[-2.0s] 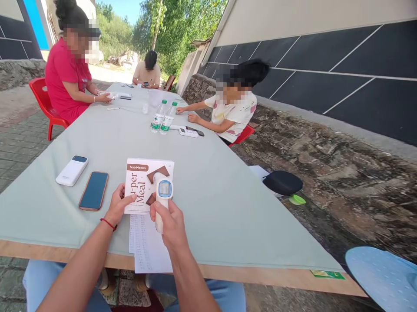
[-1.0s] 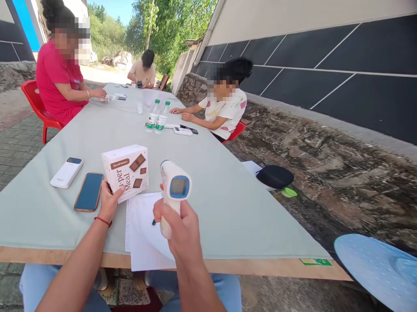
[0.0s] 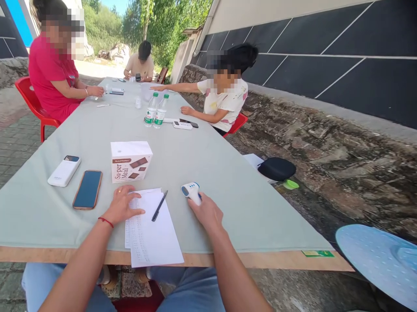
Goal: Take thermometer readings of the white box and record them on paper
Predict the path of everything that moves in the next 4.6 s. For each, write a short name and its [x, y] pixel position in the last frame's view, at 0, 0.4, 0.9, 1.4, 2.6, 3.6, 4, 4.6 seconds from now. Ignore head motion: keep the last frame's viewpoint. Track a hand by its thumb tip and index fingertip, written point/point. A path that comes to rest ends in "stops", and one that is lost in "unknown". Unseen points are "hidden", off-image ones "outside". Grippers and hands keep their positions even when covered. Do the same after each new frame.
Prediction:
black pen: [160, 205] [159, 206] [171, 198] [169, 197] [163, 200] stops
right hand: [191, 200]/[197, 195] [166, 198]/[159, 199] [154, 196]/[152, 194] [149, 199]/[149, 201] stops

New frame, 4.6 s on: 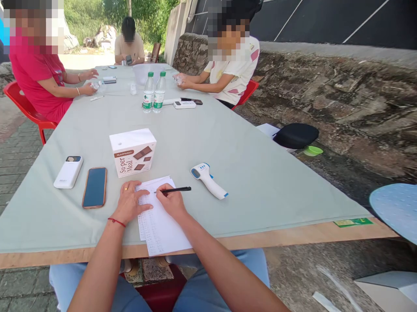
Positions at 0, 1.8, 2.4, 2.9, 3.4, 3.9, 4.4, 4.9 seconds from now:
white Super Meal box: [133, 152] [133, 152] [138, 160] [141, 169] [147, 170] [147, 170] [123, 158] [133, 158]
white and blue infrared thermometer: [209, 179] [209, 179] [195, 175] [166, 177] [162, 180] [164, 181] [180, 177] [206, 169]
black pen: [173, 190] [175, 200] stops
right hand: [158, 192]/[158, 194] [187, 182]/[188, 170] [187, 187]/[191, 178] [158, 184]/[158, 195] [154, 185]/[153, 195] [155, 187]/[154, 196] [162, 191]/[154, 189] [197, 180]/[196, 177]

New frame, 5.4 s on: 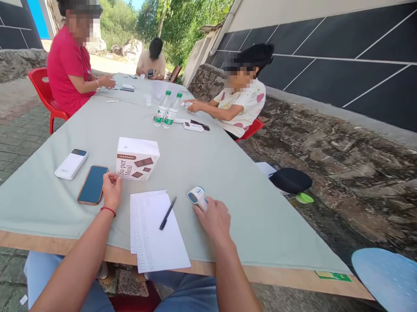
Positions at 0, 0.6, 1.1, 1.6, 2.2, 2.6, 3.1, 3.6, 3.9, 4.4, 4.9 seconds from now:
white and blue infrared thermometer: [199, 198] [205, 206] stops
black pen: [168, 213] [183, 191] [174, 206] [173, 208] [175, 208] [173, 208] stops
left hand: [121, 177]/[116, 176] [142, 205]/[141, 193] [143, 207]/[144, 196] stops
right hand: [196, 205]/[201, 198] [175, 202]/[174, 203] [155, 207]/[154, 207] stops

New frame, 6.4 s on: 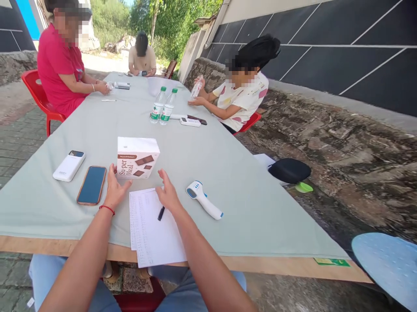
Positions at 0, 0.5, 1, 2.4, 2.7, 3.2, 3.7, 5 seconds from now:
white Super Meal box: [137, 157] [148, 167] [138, 170] [145, 175] [146, 175] [133, 163] [130, 163] [139, 160]
white and blue infrared thermometer: [203, 199] [198, 191] [185, 186] [161, 185] [159, 184] [176, 177] [190, 183] [204, 200]
black pen: [162, 211] [162, 211] [162, 211] [162, 211] [162, 211] [162, 211] [162, 211] [172, 209]
left hand: [132, 181]/[114, 163] [136, 187]/[126, 170] [128, 180]/[122, 175] [132, 185]/[128, 177] [132, 184]/[128, 176] [127, 177]/[115, 172] [126, 177]/[114, 170] [146, 215]/[148, 202]
right hand: [159, 189]/[159, 170] [191, 196]/[203, 183] [175, 195]/[172, 192] [148, 191]/[146, 194] [147, 191]/[147, 196] [156, 187]/[150, 184] [184, 192]/[189, 182] [164, 206]/[162, 205]

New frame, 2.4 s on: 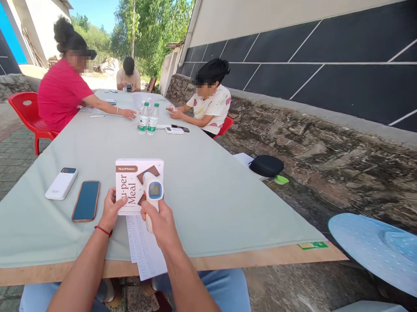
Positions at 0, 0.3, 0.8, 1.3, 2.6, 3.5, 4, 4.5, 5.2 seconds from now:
white Super Meal box: [139, 185] [139, 185] [126, 176] [123, 175] [132, 172] stops
white and blue infrared thermometer: [153, 194] [152, 193] [163, 186] [180, 189] [190, 202] stops
black pen: [158, 214] [158, 214] [158, 214] [158, 214] [168, 216] [162, 214] [163, 215] stops
left hand: [127, 197]/[123, 189] [128, 196]/[122, 189] [122, 190]/[110, 186] [121, 190]/[108, 184] [144, 226]/[145, 213] stops
right hand: [143, 201]/[142, 204] [142, 201]/[142, 206] [149, 196]/[143, 194] [177, 198]/[181, 188] [160, 215]/[159, 214] [154, 220]/[153, 222] stops

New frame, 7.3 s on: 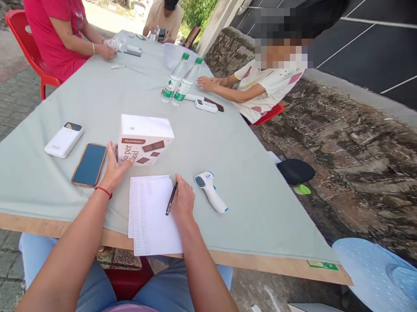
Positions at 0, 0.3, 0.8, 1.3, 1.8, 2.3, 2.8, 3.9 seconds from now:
white Super Meal box: [145, 140] [146, 144] [133, 146] [146, 158] [147, 158] [132, 145] [139, 143] [144, 139]
white and blue infrared thermometer: [210, 191] [210, 191] [212, 182] [172, 181] [170, 180] [202, 176] [201, 182] [212, 189]
black pen: [171, 198] [159, 191] [159, 191] [159, 191] [159, 191] [159, 191] [159, 191] [175, 201]
left hand: [133, 160]/[113, 141] [135, 164]/[116, 143] [124, 158]/[118, 152] [132, 169]/[126, 158] [132, 169]/[125, 157] [127, 161]/[112, 150] [127, 161]/[114, 148] [143, 198]/[146, 182]
right hand: [176, 190]/[173, 176] [191, 187]/[201, 177] [196, 185]/[194, 190] [161, 184]/[158, 190] [157, 184]/[156, 193] [162, 196]/[152, 192] [198, 189]/[202, 182] [158, 194]/[156, 192]

